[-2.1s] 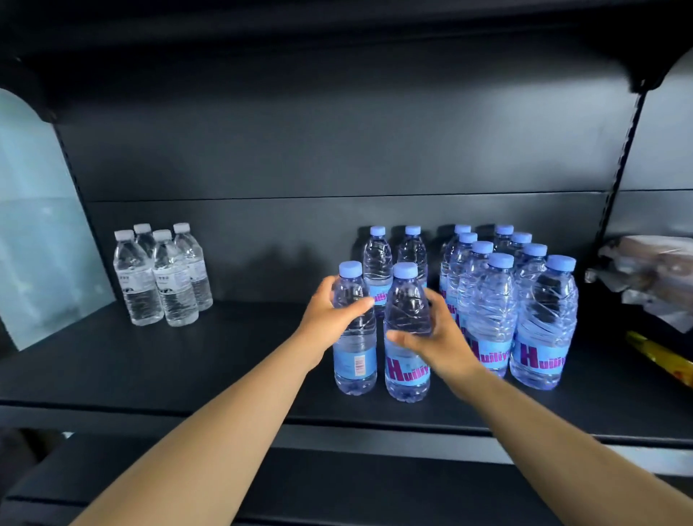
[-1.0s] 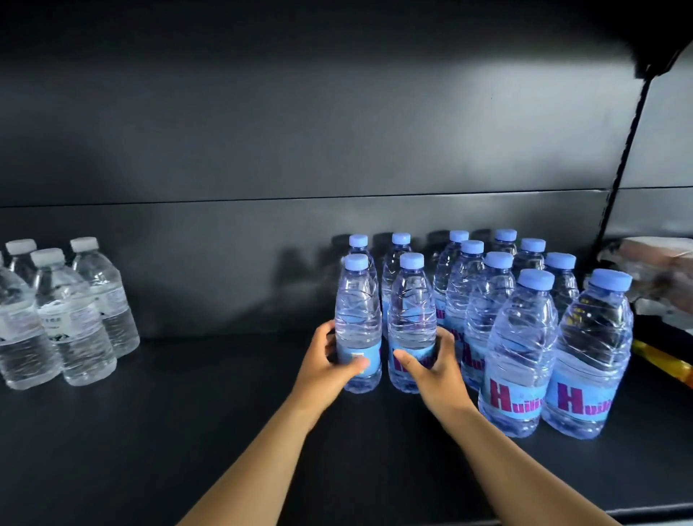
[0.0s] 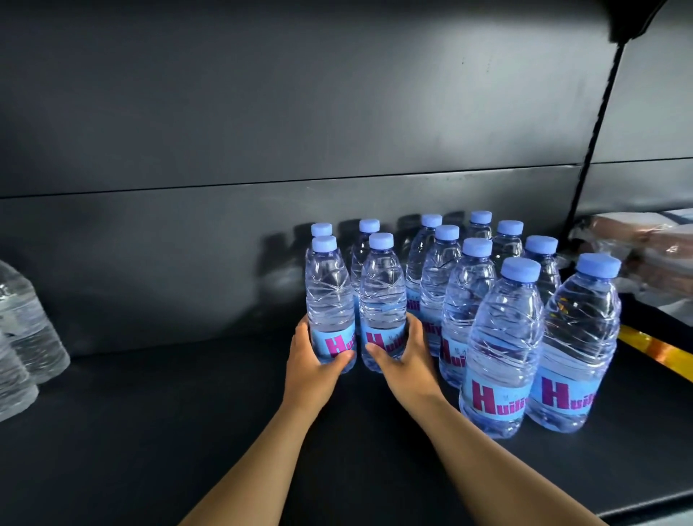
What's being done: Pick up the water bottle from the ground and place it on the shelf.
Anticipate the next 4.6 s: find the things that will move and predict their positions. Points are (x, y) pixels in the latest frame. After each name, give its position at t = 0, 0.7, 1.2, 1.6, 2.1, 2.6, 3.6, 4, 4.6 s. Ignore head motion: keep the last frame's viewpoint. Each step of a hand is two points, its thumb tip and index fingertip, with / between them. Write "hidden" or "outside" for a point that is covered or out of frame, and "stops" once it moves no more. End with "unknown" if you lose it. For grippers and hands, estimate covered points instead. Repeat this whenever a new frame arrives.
blue-capped water bottle: (330, 306) (330, 307) (328, 303) (329, 283) stops
blue-capped water bottle: (382, 304) (377, 304) (374, 298) (374, 274) stops
left hand: (353, 354)/(324, 315) (346, 354)/(328, 314) (346, 345)/(325, 311) (301, 365)/(271, 297) unknown
right hand: (368, 347)/(390, 313) (370, 341)/(390, 307) (370, 341)/(389, 311) (382, 367)/(393, 303) unknown

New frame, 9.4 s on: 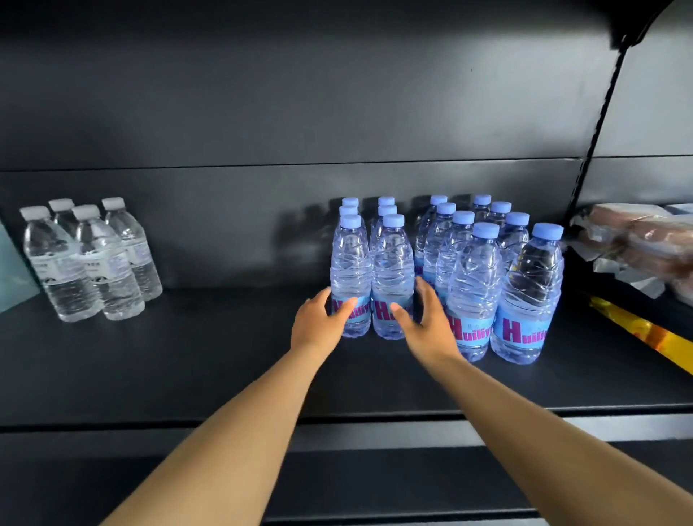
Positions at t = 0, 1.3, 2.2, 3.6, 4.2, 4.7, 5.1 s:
blue-capped water bottle: (351, 278) (353, 240) stops
blue-capped water bottle: (393, 278) (390, 245) stops
blue-capped water bottle: hidden outside outside outside outside (322, 321) (345, 320)
blue-capped water bottle: hidden outside outside outside outside (400, 311) (407, 320)
left hand: (352, 298)/(336, 285) outside outside outside outside (321, 275)/(319, 242) (353, 277)/(364, 250)
right hand: (392, 305)/(411, 275) outside outside outside outside (385, 226)/(389, 210) (399, 262)/(396, 254)

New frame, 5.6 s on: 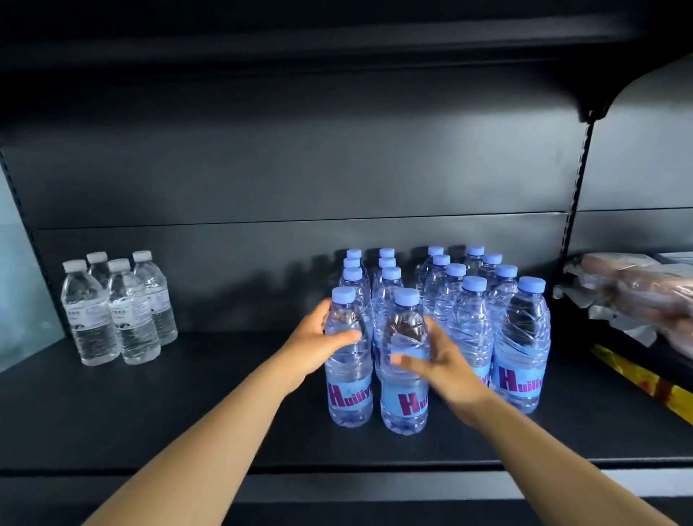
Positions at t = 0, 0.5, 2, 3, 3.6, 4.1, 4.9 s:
left hand: (361, 340)/(356, 308) (367, 395)/(352, 359) (352, 437)/(339, 361) unknown
right hand: (392, 365)/(404, 323) (389, 411)/(404, 370) (449, 443)/(458, 379) unknown

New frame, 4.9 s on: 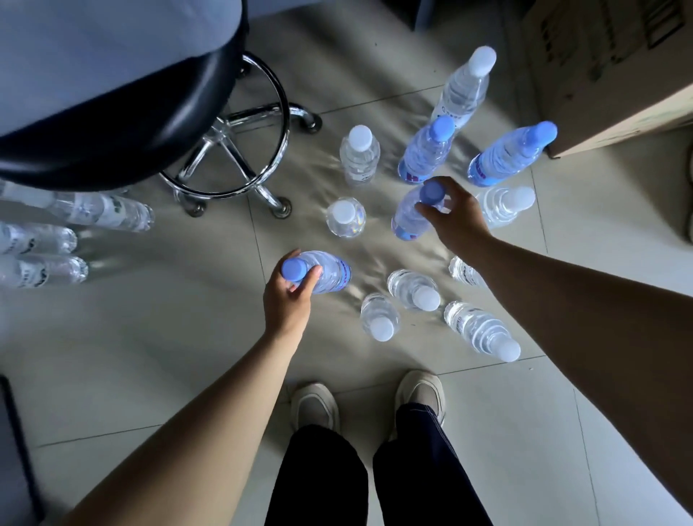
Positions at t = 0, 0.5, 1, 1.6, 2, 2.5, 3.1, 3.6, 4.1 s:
blue-capped water bottle: (317, 272) (220, 259) hidden hidden hidden hidden hidden hidden hidden
blue-capped water bottle: (417, 212) outside hidden hidden hidden hidden hidden hidden hidden
left hand: (318, 269)/(302, 255) (188, 248)/(182, 184) unknown

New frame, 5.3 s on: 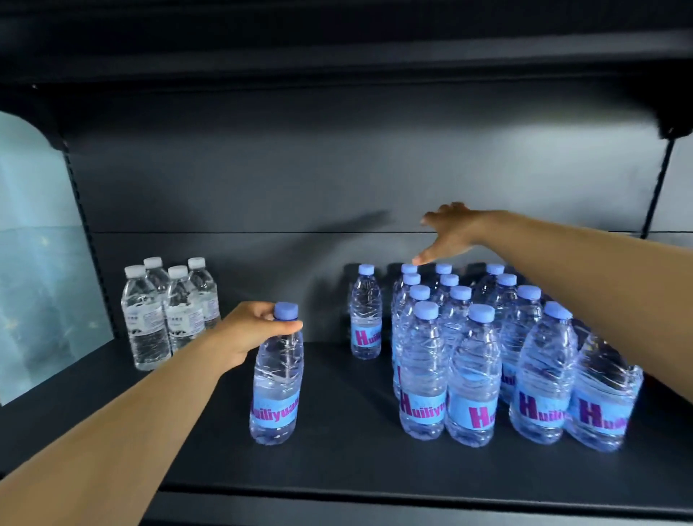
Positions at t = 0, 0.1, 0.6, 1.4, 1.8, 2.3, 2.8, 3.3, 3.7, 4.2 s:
blue-capped water bottle: (277, 375) (294, 362) (368, 328) (376, 328) (382, 335) (382, 335) (382, 335) hidden hidden hidden
left hand: (300, 327)/(297, 318) (319, 312)/(313, 304) (379, 292)/(371, 279) (381, 285)/(377, 264) (369, 326)/(372, 250) outside/(556, 502) unknown
right hand: (411, 257)/(423, 213) (426, 257)/(434, 212) (471, 278)/(475, 239) (495, 276)/(497, 235) (601, 316)/(577, 230) unknown

